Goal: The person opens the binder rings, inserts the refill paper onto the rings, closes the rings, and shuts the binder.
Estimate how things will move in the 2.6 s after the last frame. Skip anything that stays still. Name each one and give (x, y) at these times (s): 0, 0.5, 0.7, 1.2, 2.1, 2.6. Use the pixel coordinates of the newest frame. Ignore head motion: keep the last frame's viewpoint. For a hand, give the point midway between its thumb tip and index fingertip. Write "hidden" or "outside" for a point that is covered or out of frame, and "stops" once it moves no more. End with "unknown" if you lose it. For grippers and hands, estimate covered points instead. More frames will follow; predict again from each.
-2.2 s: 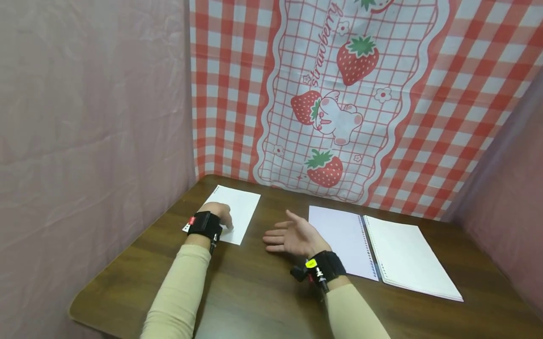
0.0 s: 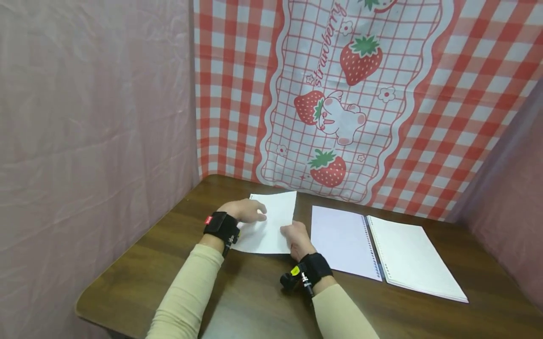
white hole-punched refill paper: (268, 223) (299, 209) (311, 208) (324, 225) (338, 217) (351, 219)
left hand: (272, 215) (284, 189) (288, 188) (302, 202) (305, 200) (316, 205)
right hand: (285, 226) (321, 211) (335, 210) (345, 226) (365, 221) (377, 221)

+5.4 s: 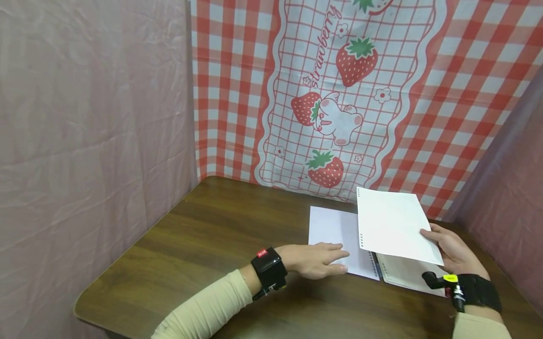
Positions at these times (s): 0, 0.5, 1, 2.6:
left hand: (353, 260) (350, 264) (349, 270) (342, 278)

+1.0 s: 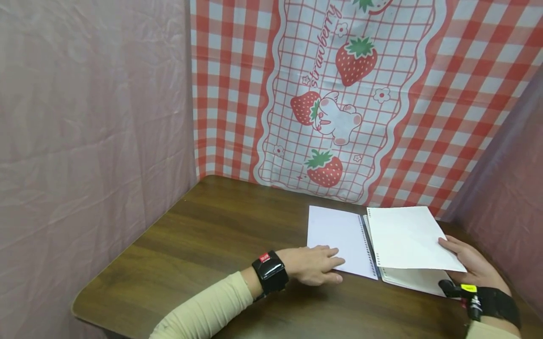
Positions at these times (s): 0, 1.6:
left hand: (348, 269) (340, 278)

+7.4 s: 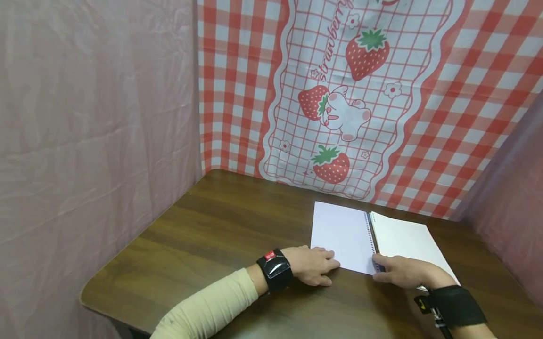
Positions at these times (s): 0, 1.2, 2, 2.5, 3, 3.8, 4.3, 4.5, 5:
white hole-punched refill paper: (410, 247) (413, 253) (414, 255) (414, 254) (413, 255) (412, 255) (413, 257) stops
right hand: (374, 266) (381, 268) (392, 265) (389, 270) unknown

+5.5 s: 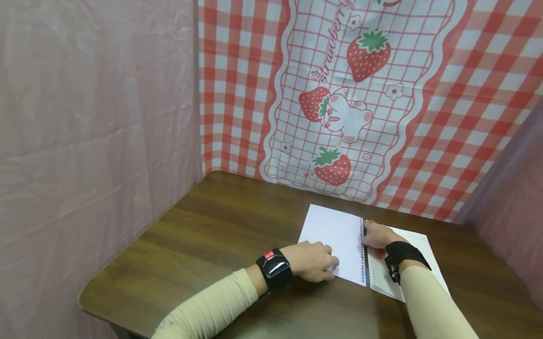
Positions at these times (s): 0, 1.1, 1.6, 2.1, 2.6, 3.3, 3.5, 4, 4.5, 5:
white hole-punched refill paper: (403, 264) (361, 251) stops
lavender ring binder notebook: (366, 252) (328, 243) stops
left hand: (339, 272) (328, 264) stops
right hand: (369, 232) (335, 244) (335, 261) (335, 268) (338, 269) (336, 267) stops

